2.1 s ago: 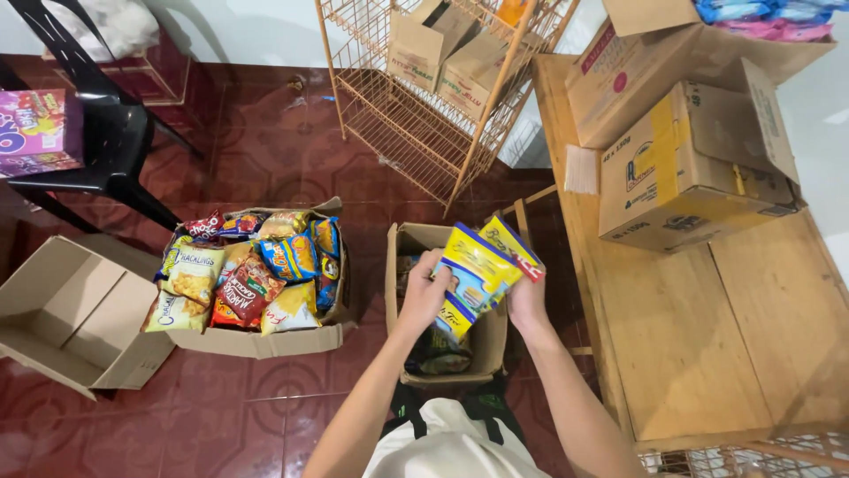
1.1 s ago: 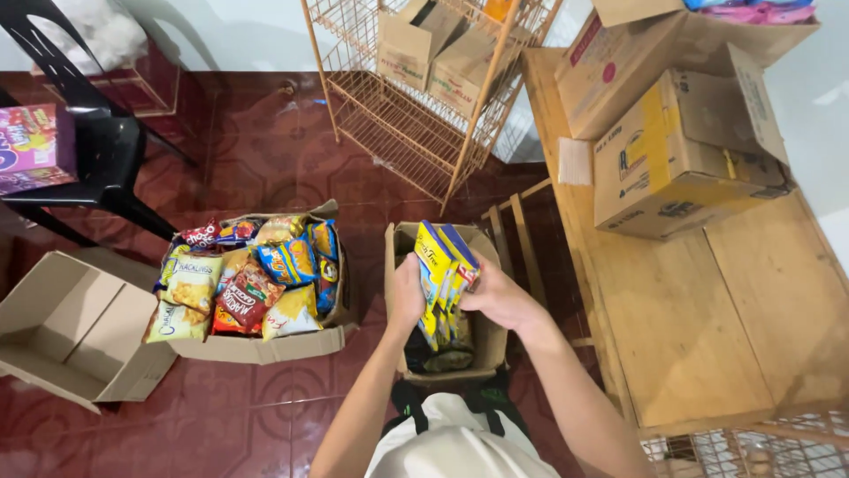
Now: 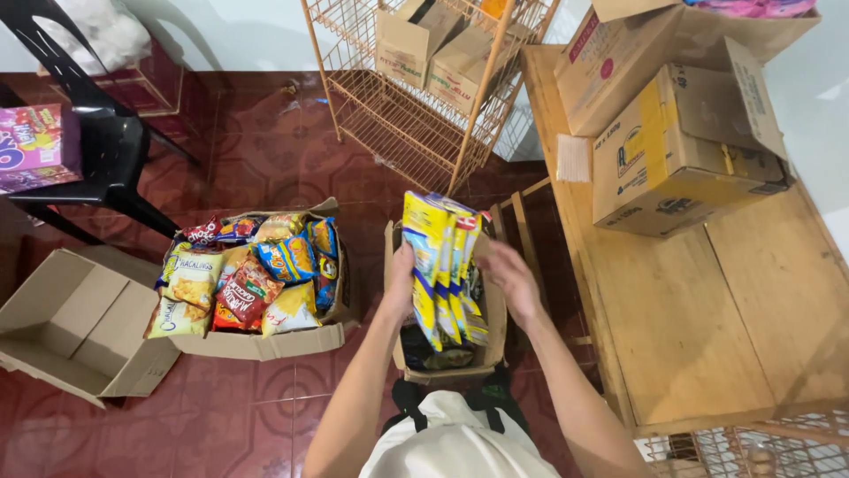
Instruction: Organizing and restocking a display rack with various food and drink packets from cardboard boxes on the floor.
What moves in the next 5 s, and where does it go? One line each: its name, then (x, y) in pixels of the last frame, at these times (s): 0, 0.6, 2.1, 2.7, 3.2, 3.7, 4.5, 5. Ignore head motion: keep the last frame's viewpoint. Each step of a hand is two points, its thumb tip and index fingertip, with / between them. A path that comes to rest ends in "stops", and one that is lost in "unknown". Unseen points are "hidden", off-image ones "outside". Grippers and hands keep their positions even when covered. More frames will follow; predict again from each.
yellow Birch Tree milk sachet bundle: (442, 270) (396, 259) (431, 297) (455, 286) (492, 304) (522, 330) (617, 454) outside
left hand: (408, 244)/(429, 240) (351, 232)/(394, 231) (415, 284)/(455, 284) (436, 257)/(450, 263) (480, 281)/(464, 264) (515, 289)/(498, 259) (660, 443)/(626, 364) outside
right hand: (507, 259)/(496, 242) (489, 325)/(478, 345) (462, 240)/(452, 231) (509, 253)/(489, 255) (520, 280)/(490, 277) (558, 307)/(528, 288) (661, 461)/(617, 420) outside

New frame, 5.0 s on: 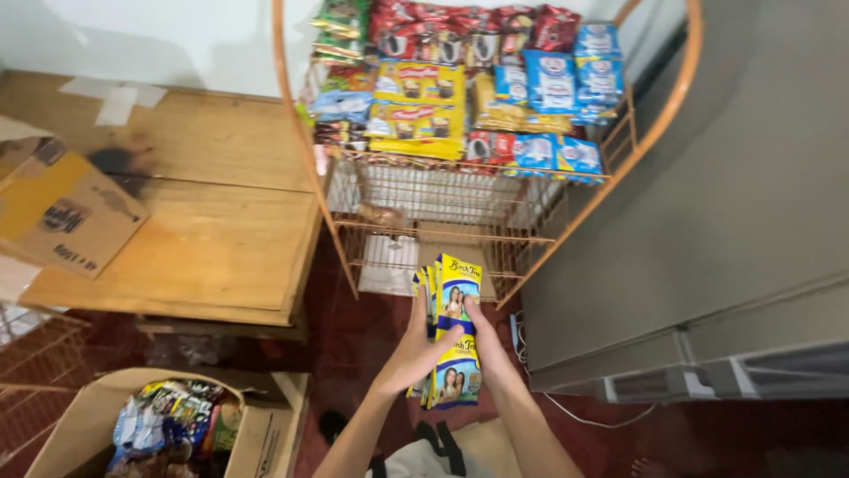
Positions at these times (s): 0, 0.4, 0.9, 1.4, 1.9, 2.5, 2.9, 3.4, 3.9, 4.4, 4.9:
yellow Birch Tree milk sachet bundle: (452, 331) (504, 286) (524, 175) (548, 126) (591, 78) (595, 48) (606, 38) (604, 31) (600, 36) (578, 44) (571, 48)
left hand: (458, 330)/(421, 282) (503, 274)/(478, 243) (519, 168)/(498, 141) (541, 109)/(522, 92) (588, 65)/(563, 51) (591, 27)/(580, 18) (597, 23)/(579, 13) (599, 30)/(581, 20) (601, 39)/(586, 13) (570, 37)/(570, 32) (569, 42)/(562, 40)
right hand: (472, 298)/(445, 303) (520, 259)/(497, 267) (551, 164)/(525, 163) (562, 114)/(546, 118) (600, 64)/(589, 71) (604, 33)/(597, 37) (656, 50)/(645, 48) (605, 55)/(622, 41) (591, 72)/(617, 52) (638, 33)/(616, 45) outside

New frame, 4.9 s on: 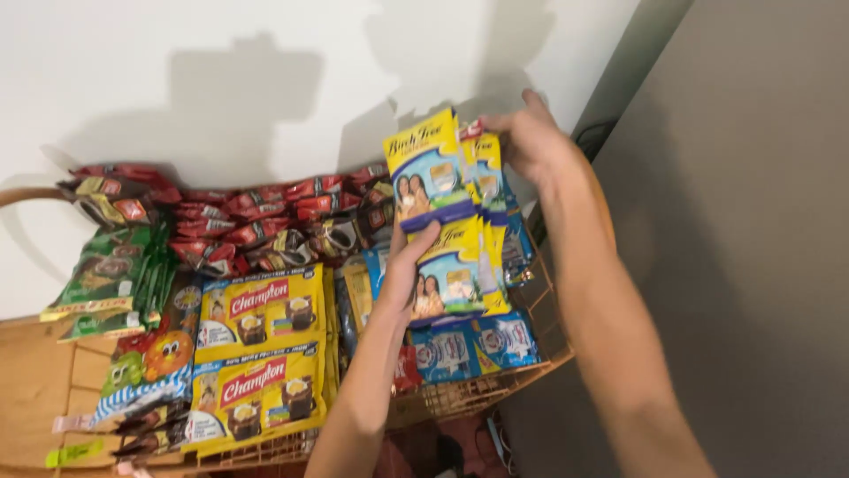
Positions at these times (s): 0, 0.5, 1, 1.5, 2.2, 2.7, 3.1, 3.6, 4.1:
yellow Birch Tree milk sachet bundle: (444, 216) (471, 217) (486, 228) (491, 223) (509, 213) (505, 217) (493, 206) (484, 194) (473, 199)
left hand: (432, 231)/(426, 209) (463, 224)/(449, 198) (467, 222)/(441, 207) (473, 215)/(443, 199) (482, 190)/(449, 177) (491, 188)/(459, 150) (528, 188)/(502, 148) (529, 180)/(497, 138) (520, 176)/(484, 130)
right hand: (489, 112)/(515, 88) (485, 110)/(494, 67) (497, 153)/(494, 145) (487, 151)/(489, 146) (491, 298)/(543, 243) (476, 320)/(514, 259) (490, 312)/(507, 257) (487, 301)/(506, 245) (474, 304)/(509, 238)

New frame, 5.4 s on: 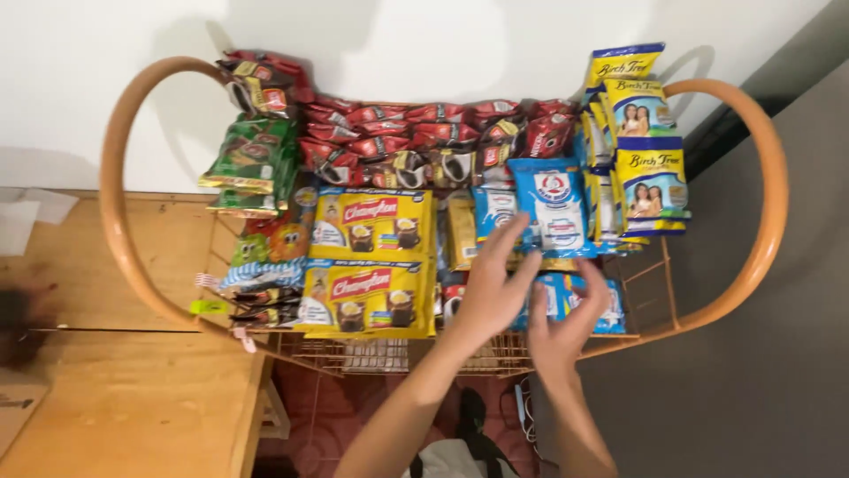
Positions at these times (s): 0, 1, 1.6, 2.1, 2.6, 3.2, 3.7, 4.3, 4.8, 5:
left hand: (537, 254)/(524, 214) (311, 466)/(322, 432) outside outside outside outside outside outside outside outside
right hand: (539, 284)/(589, 261) (381, 451)/(390, 414) outside outside outside outside outside outside outside outside

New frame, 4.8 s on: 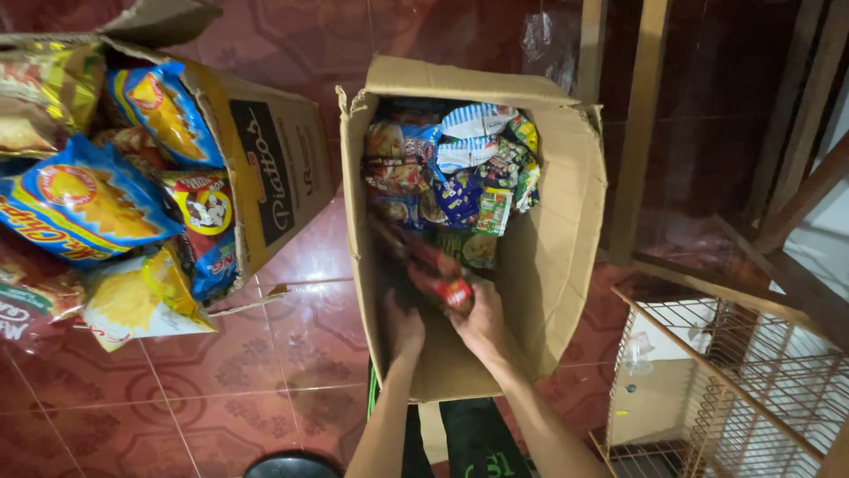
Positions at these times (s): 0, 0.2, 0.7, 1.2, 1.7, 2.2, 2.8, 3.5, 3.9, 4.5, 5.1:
open cardboard box of noodle and candy packets: (467, 226) (467, 226) (467, 226) (451, 200) (451, 219) (454, 247) (453, 272) (465, 286) (459, 285) (459, 259) (455, 263)
left hand: (410, 308)/(389, 287) (426, 311)/(420, 278) (387, 318)/(344, 284) (395, 325)/(384, 279) (386, 324)/(386, 284) (392, 355)/(391, 308) (391, 392)/(373, 332) (395, 362)/(349, 328) (387, 365)/(357, 329) (384, 340)/(354, 300) (377, 341)/(349, 300)
right hand: (448, 308)/(466, 282) (482, 302)/(495, 282) (558, 341)/(614, 330) (492, 345)/(488, 337) (497, 358)/(487, 381) (492, 403)/(486, 426) (489, 425)/(482, 445) (563, 444)/(573, 421) (546, 397)/(570, 370) (555, 379)/(569, 357) (796, 440)/(830, 434)

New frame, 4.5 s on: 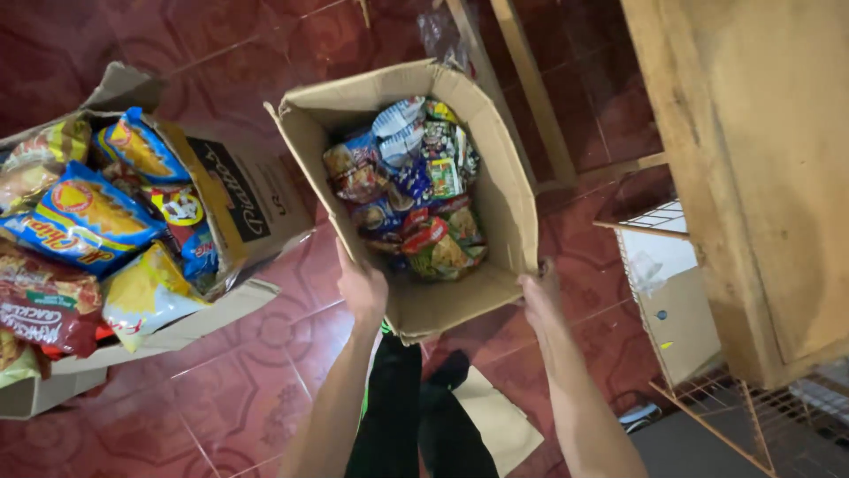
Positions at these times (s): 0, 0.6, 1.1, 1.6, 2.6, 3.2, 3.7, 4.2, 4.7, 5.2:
open cardboard box of noodle and candy packets: (411, 199) (407, 200) (407, 189) (414, 185) (323, 109) (329, 90) stops
left hand: (365, 265)/(334, 237) (361, 269)/(331, 240) (362, 261)/(330, 232) (362, 261)/(333, 232) (251, 157)/(225, 134) outside unknown
right hand: (519, 278)/(528, 261) (567, 155)/(570, 135) (489, 129)/(508, 82) (504, 176)/(512, 147) (415, 133)/(437, 90) outside unknown

